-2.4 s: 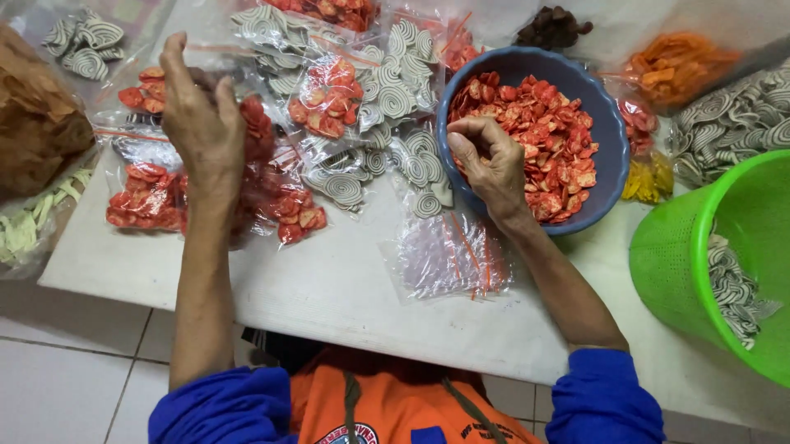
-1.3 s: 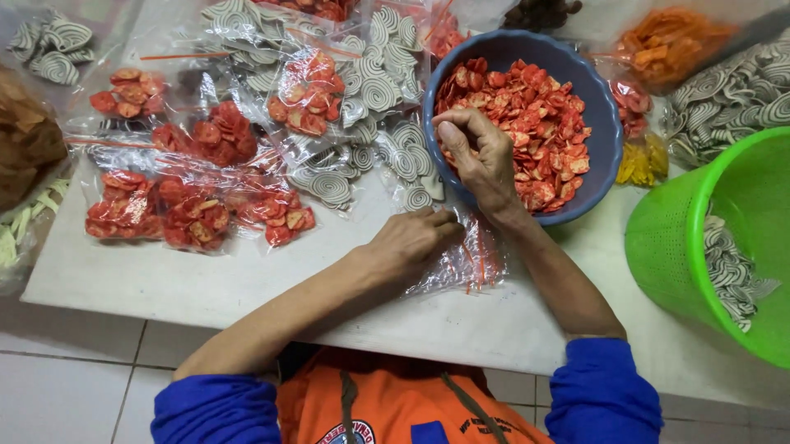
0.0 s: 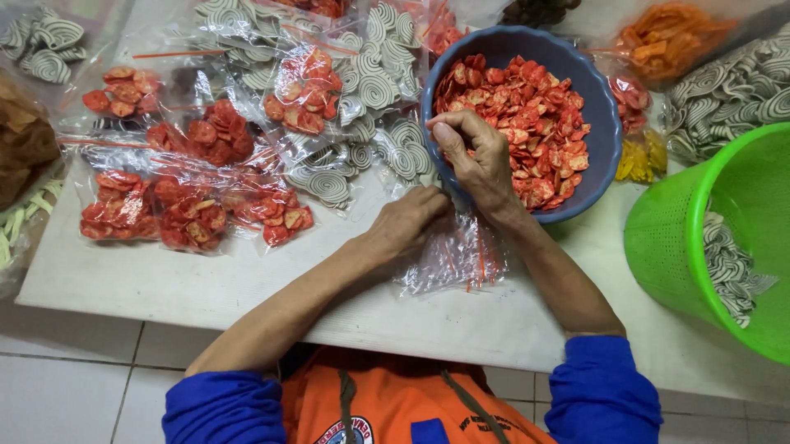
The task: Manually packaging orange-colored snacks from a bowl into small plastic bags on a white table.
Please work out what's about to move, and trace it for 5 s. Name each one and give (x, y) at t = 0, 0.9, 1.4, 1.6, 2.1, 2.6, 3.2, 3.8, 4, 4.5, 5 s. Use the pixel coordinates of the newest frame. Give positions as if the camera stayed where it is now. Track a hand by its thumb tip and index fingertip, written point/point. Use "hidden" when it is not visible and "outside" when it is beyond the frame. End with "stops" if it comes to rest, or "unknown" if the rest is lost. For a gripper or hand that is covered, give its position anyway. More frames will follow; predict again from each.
small clear zip bag with red seal: (438, 244) (376, 184) (377, 163) (377, 166) (385, 179) (386, 186) (412, 119) (441, 117) (457, 116) (451, 117) (444, 125)
left hand: (446, 223)/(440, 218) (401, 155)/(402, 151) (389, 142)/(394, 135) (392, 144)/(396, 139) (407, 160)/(406, 152) (412, 169)/(412, 154) (366, 137)/(360, 119) (455, 102)/(427, 40) (469, 151)/(447, 55) (455, 168)/(433, 81) (445, 151)/(432, 87)
right hand: (438, 126)/(430, 123) (417, 156)/(417, 140) (424, 151)/(420, 147) (433, 154)/(432, 152) (433, 175)/(430, 163) (422, 167)/(409, 153) (473, 117)/(441, 88) (494, 119)/(446, 101) (520, 118)/(456, 98) (496, 125)/(443, 106) (479, 134)/(432, 113)

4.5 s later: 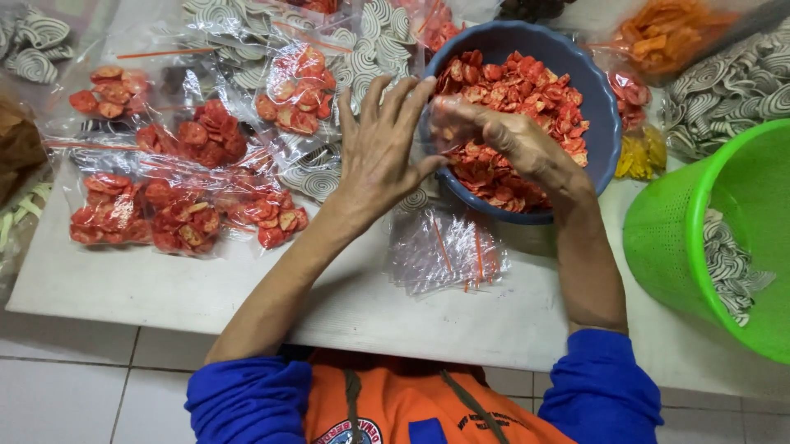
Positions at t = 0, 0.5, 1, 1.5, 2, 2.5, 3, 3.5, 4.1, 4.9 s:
small clear zip bag with red seal: (444, 122) (438, 130) (426, 128) (427, 128) (427, 116) stops
left hand: (451, 169)/(428, 81) (441, 151)/(426, 87) (437, 149)/(459, 137) (435, 157)/(442, 149) (430, 148)/(436, 145) (423, 142)/(435, 134) (422, 144)/(433, 134) (426, 145)/(431, 142) (428, 146)/(433, 148) (429, 148)/(432, 149)
right hand: (492, 129)/(438, 106) (474, 137)/(427, 114) (461, 135)/(421, 112) (461, 134)/(426, 101) (475, 124)/(458, 111) (472, 116)/(469, 109) (477, 130)/(470, 135) (469, 139)/(472, 135) (465, 148)/(471, 140) (476, 145)/(476, 139)

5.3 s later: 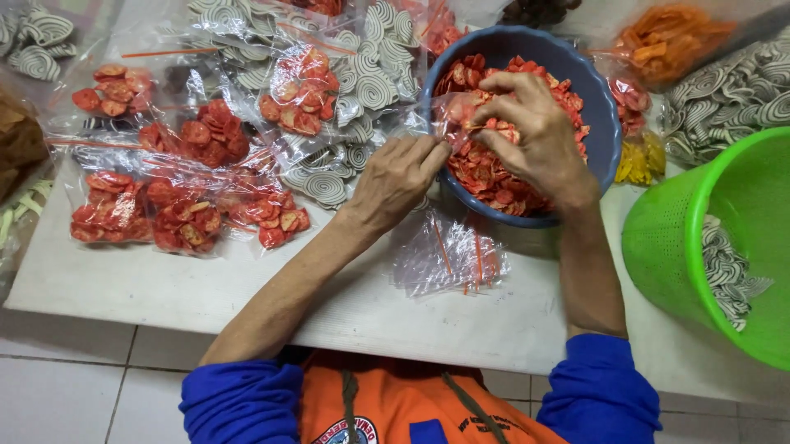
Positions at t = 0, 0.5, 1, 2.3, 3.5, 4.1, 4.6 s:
right hand: (474, 130)/(478, 120) (482, 116)/(479, 104) (457, 150)/(453, 149) (486, 108)/(482, 100) (484, 130)/(483, 128) (483, 118)/(482, 109) (457, 131)/(461, 125)

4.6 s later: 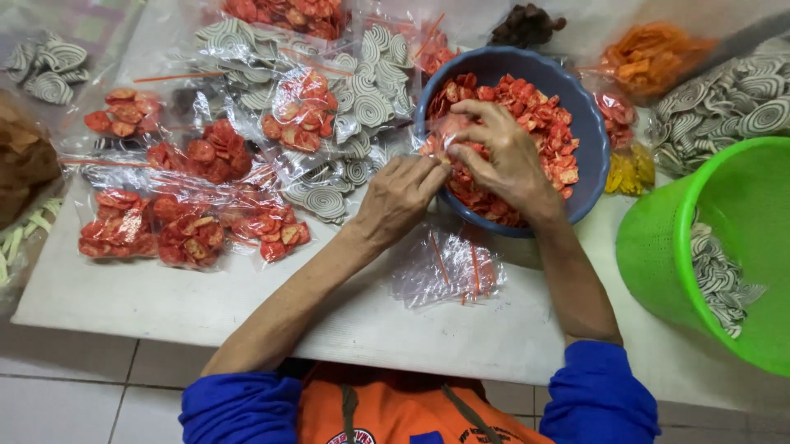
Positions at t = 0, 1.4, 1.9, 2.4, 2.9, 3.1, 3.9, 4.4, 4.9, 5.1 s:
right hand: (451, 147)/(454, 141) (461, 156)/(457, 150) (530, 128)/(527, 125) (549, 140)/(554, 144) (556, 146)/(563, 148) (549, 145)/(554, 147) (548, 153)/(557, 154) (516, 160)/(514, 165) (510, 151)/(503, 150) (504, 158)/(502, 155)

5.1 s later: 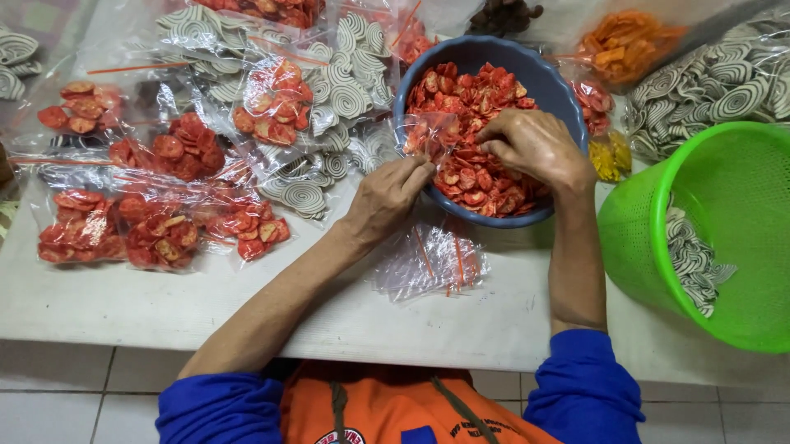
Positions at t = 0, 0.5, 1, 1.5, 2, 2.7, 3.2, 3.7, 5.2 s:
left hand: (427, 173)/(435, 167) (427, 174)/(433, 167) (426, 171)/(434, 167) (425, 172)/(430, 170) (427, 174)/(435, 168) (428, 174)/(431, 170) (431, 176)/(433, 169) (431, 172)/(426, 167) (420, 159)/(418, 151)
right hand: (485, 148)/(482, 144) (475, 149)/(472, 147) (473, 137)/(470, 134) (452, 137)/(442, 120) (480, 163)/(479, 161) (469, 140)/(472, 140) (438, 142)/(437, 139) (475, 133)/(447, 134) (438, 154)/(433, 147)

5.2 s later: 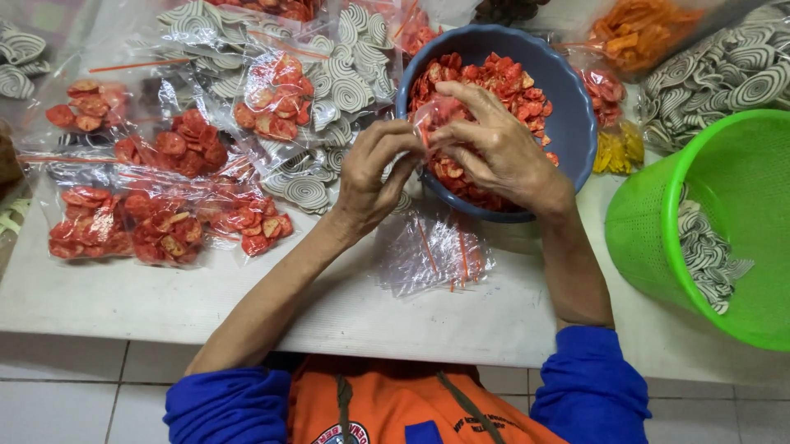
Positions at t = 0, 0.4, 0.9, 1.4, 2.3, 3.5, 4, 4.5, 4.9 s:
small clear zip bag with red seal: (432, 128) (428, 134) (421, 148) (410, 153) (407, 160) (405, 165) (404, 168) (419, 145) (415, 134)
left hand: (421, 153)/(419, 144) (428, 159)/(431, 155) (406, 133)/(411, 120) (410, 141)/(403, 136) (413, 141)/(412, 132) (409, 145)/(405, 141) (409, 148)/(406, 143) (421, 166)/(443, 142) (415, 159)/(422, 149)
right hand: (440, 147)/(434, 140) (429, 159)/(433, 155) (441, 160)/(433, 158) (464, 155)/(430, 152) (430, 170)/(414, 166) (431, 175)/(423, 174) (425, 173)/(416, 172) (430, 173)/(428, 169) (434, 164)/(431, 160)

